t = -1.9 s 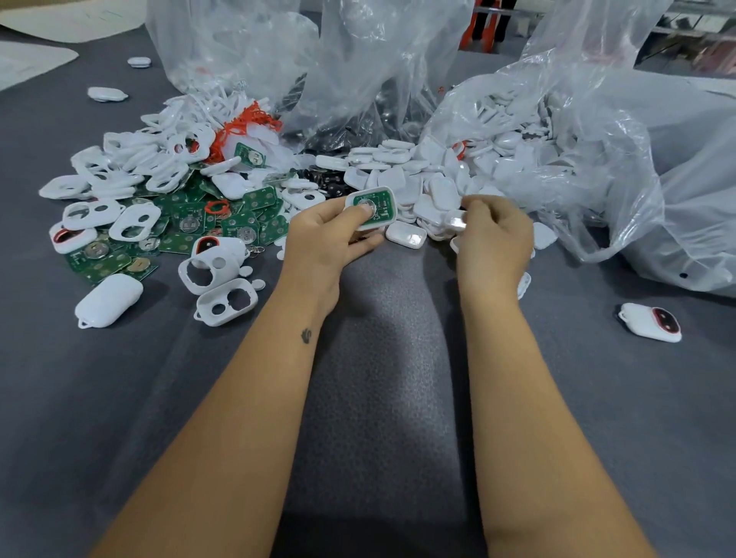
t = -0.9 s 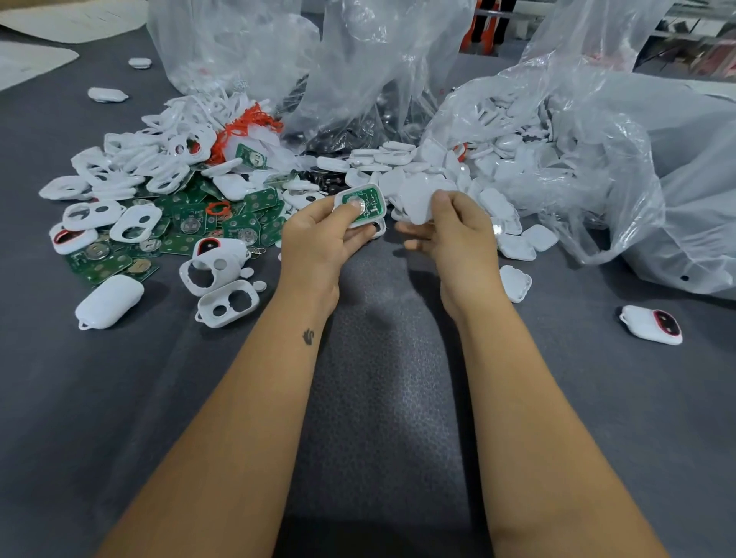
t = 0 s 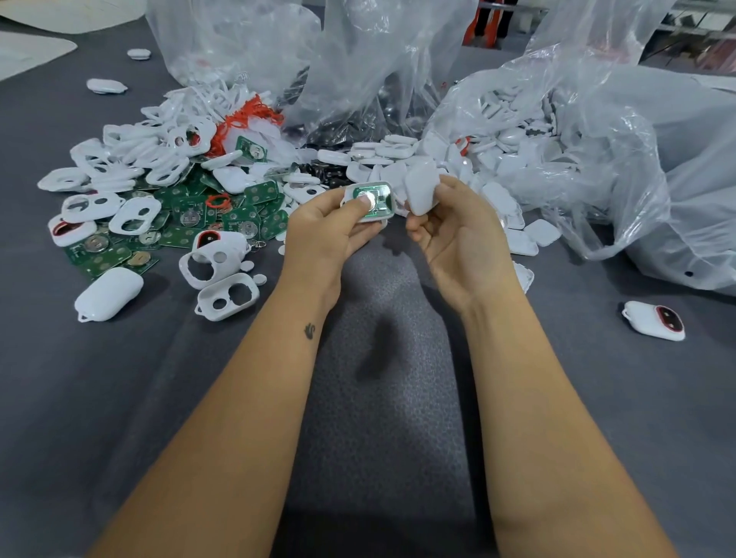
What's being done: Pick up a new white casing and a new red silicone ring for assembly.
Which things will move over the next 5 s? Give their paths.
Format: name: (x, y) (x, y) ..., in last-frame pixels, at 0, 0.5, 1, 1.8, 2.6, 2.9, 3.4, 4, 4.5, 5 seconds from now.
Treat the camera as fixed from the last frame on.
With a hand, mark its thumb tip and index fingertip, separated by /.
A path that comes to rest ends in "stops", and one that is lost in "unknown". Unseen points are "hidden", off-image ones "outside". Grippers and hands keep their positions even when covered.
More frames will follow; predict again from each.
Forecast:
white casing with green circuit board and red-ringed black button: (369, 201) (383, 213) (384, 214) (385, 219) (388, 219) (389, 218) (386, 217) (384, 214) (382, 207) (384, 195)
white back cover: (421, 186) (407, 192) (415, 190) (386, 215) (388, 216) (389, 214) (386, 213) (384, 212) (382, 204) hidden
left hand: (367, 200)/(370, 192) (380, 207)/(386, 202) (374, 201)/(381, 200) (372, 204)/(383, 203) (376, 210)/(389, 203) (391, 213)/(395, 205) (382, 213)/(393, 206) (381, 200)/(386, 205) (372, 193)/(378, 191) (368, 202)/(375, 187)
right hand: (430, 194)/(417, 185) (423, 194)/(414, 171) (430, 195)/(421, 174) (407, 209)/(393, 189) (400, 198)/(394, 213) (405, 196)/(397, 215) (399, 214)/(390, 202) (399, 192)/(382, 204) (390, 196)/(379, 193) (401, 224)/(400, 181)

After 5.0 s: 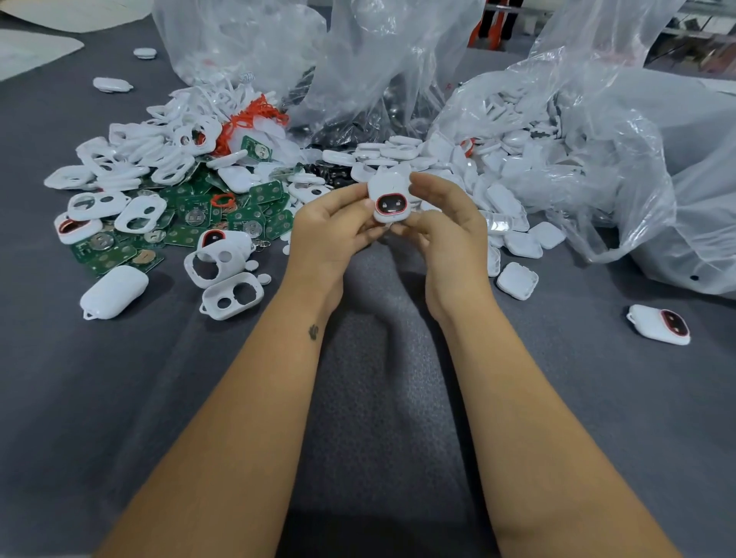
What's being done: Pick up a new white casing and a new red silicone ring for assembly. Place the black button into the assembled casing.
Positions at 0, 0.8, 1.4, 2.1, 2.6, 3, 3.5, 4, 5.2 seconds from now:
white casing with green circuit board and red-ringed black button: (390, 196) (402, 201) (415, 212) (576, 301) (666, 355) stops
white front casing with two holes: (232, 296) (232, 296) (232, 296) (232, 296) (232, 296) (232, 296) (248, 278) (263, 262) (257, 155)
red silicone ring: (223, 200) (223, 200) (223, 200) (223, 200) (223, 200) (223, 200) (216, 199) (209, 197) hidden
left hand: (373, 203)/(380, 188) (384, 214)/(393, 186) (390, 219)/(402, 196) (501, 292)/(526, 288) (426, 243)/(451, 221) (336, 227)/(357, 214) (227, 224)/(249, 195) (209, 187)/(216, 170) (265, 145)/(274, 183)
right hand: (406, 225)/(405, 182) (402, 216)/(413, 195) (426, 210)/(426, 201) (578, 296)/(561, 287) (465, 230)/(451, 215) (388, 218)/(389, 219) (357, 226)/(347, 210) (288, 269)/(276, 265) (342, 228)/(330, 230)

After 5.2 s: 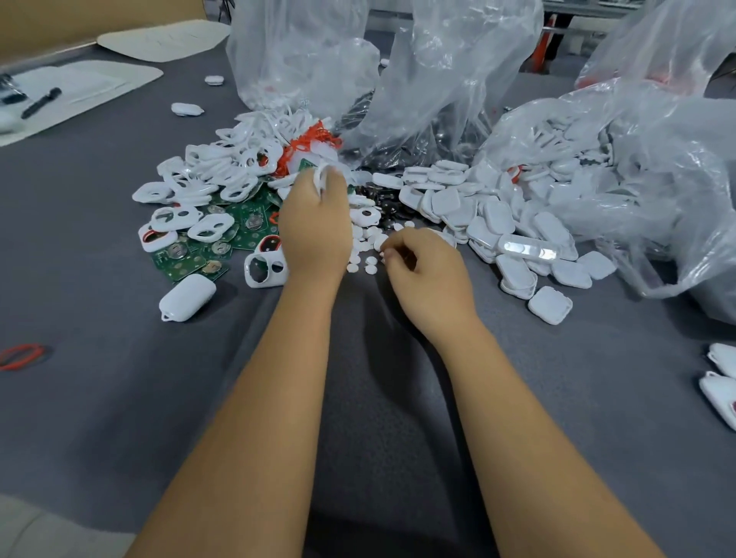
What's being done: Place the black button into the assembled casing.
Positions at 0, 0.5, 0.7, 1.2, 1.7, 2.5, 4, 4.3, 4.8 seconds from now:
white front casing with two holes: (320, 179) (287, 185) (311, 170) (381, 214) (396, 225) (384, 217) (398, 224) (411, 220) (427, 219)
red silicone ring: hidden hidden hidden (424, 228) (448, 207) (439, 215) (442, 226) (443, 221) (431, 225)
left hand: (327, 170)/(332, 205) (275, 200)/(275, 200) (319, 181)/(318, 174) (417, 229)/(414, 216) (401, 218)/(423, 212) (418, 219)/(415, 206) (393, 213)/(414, 200) (408, 214)/(406, 200) (411, 217)/(427, 211)
right hand: (391, 249)/(379, 250) (398, 247)/(385, 251) (405, 242)/(391, 241) (433, 227)/(425, 221) (448, 222)/(448, 213) (458, 218)/(452, 209) (449, 225)/(450, 216) (449, 223)/(450, 214) (433, 227)/(440, 221)

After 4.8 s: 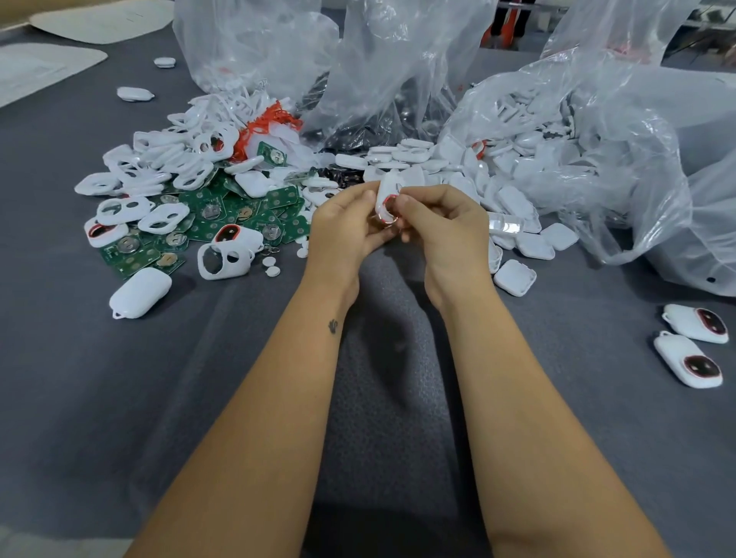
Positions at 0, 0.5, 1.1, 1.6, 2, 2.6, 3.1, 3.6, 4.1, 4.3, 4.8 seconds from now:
white front casing with two holes: (389, 198) (378, 187) (382, 181) (387, 180) (389, 180) (391, 185) (391, 183) (388, 189) (391, 197) (391, 199) (382, 192)
red silicone ring: (392, 204) (417, 188) (392, 191) (393, 189) (395, 191) (401, 196) (400, 195) (397, 200) (394, 202) (399, 207) (389, 200)
left hand: (373, 197)/(389, 190) (368, 198)/(370, 188) (382, 197)/(385, 181) (375, 190)/(378, 178) (377, 194)/(378, 180) (391, 200)/(392, 191) (388, 197)/(388, 187) (383, 199)/(387, 195) (384, 196)/(393, 197) (388, 205)/(396, 198) (379, 193)/(377, 191)
right hand: (395, 206)/(400, 199) (425, 193)/(430, 184) (389, 207)/(395, 178) (392, 202)/(404, 175) (389, 204)/(403, 179) (395, 210)/(400, 188) (389, 205)/(403, 187) (387, 215)/(397, 192) (405, 194)/(396, 202) (410, 198)/(393, 209) (391, 213)/(387, 203)

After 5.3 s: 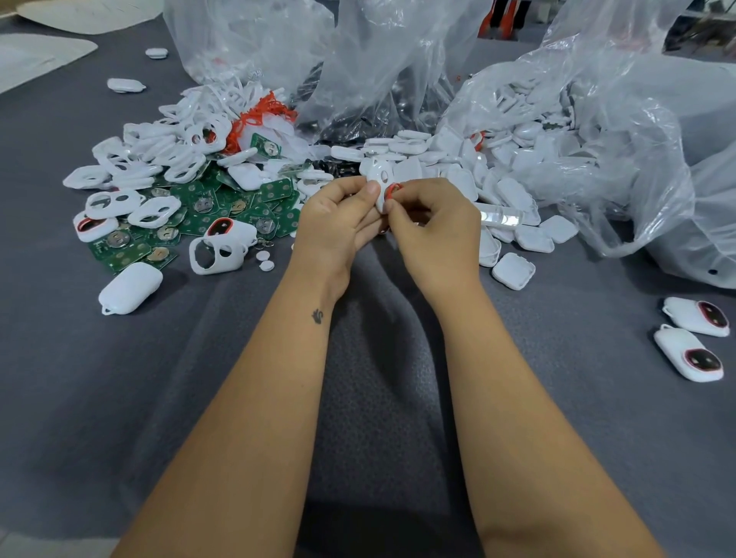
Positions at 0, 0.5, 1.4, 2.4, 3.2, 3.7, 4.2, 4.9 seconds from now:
white front casing with two holes: (381, 185) (385, 187) (387, 184) (389, 178) (382, 185) (386, 183) (393, 180) (399, 177)
left hand: (375, 191)/(376, 189) (379, 194)/(378, 189) (390, 203)/(383, 190) (393, 194)/(386, 181) (378, 196)/(378, 184) (377, 192)/(383, 170) (375, 189)/(388, 167) (389, 198)/(388, 167)
right hand: (393, 205)/(386, 205) (390, 211)/(385, 215) (390, 205)/(394, 192) (411, 189)/(408, 192) (394, 202)/(399, 207) (392, 202)/(390, 196) (409, 185)/(391, 196) (402, 187)/(402, 187)

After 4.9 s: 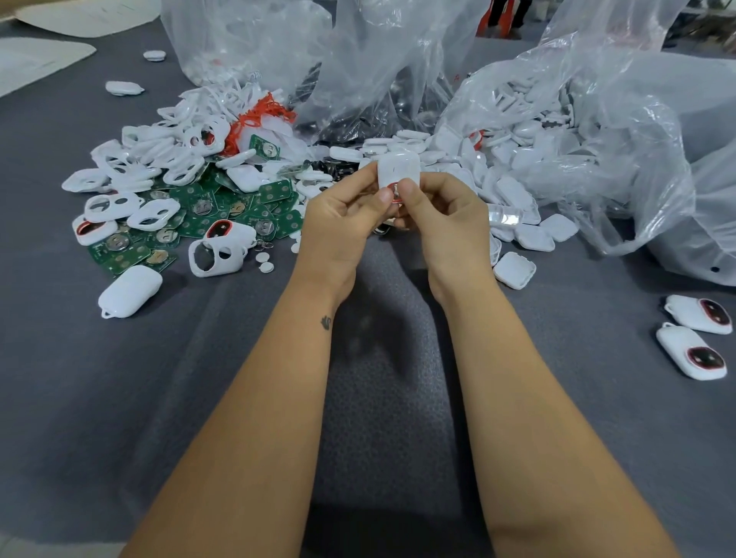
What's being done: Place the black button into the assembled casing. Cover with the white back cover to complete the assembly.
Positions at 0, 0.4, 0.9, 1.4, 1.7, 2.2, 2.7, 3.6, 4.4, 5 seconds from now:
white front casing with two holes: (398, 177) (388, 173) (384, 182) (392, 185) (393, 179) (394, 186) (396, 187) (313, 178) (344, 187) (384, 198)
red silicone ring: (394, 191) (388, 188) (384, 193) (390, 195) (388, 189) (389, 199) (392, 199) hidden (360, 196) (391, 210)
left hand: (388, 198)/(386, 167) (376, 187)/(373, 157) (369, 186)/(392, 181) (368, 182)/(392, 183) (370, 168)/(398, 179) (367, 177)/(394, 189) (373, 179)/(398, 182) (325, 174)/(328, 174) (352, 189)/(361, 185) (388, 195)/(400, 192)
right hand: (401, 187)/(401, 187) (404, 197)/(398, 188) (400, 198)/(391, 191) (414, 185)/(411, 182) (416, 180)/(410, 178) (410, 193)/(405, 191) (412, 190)/(406, 189) (382, 231)/(374, 213) (395, 203)/(386, 206) (409, 186)/(407, 183)

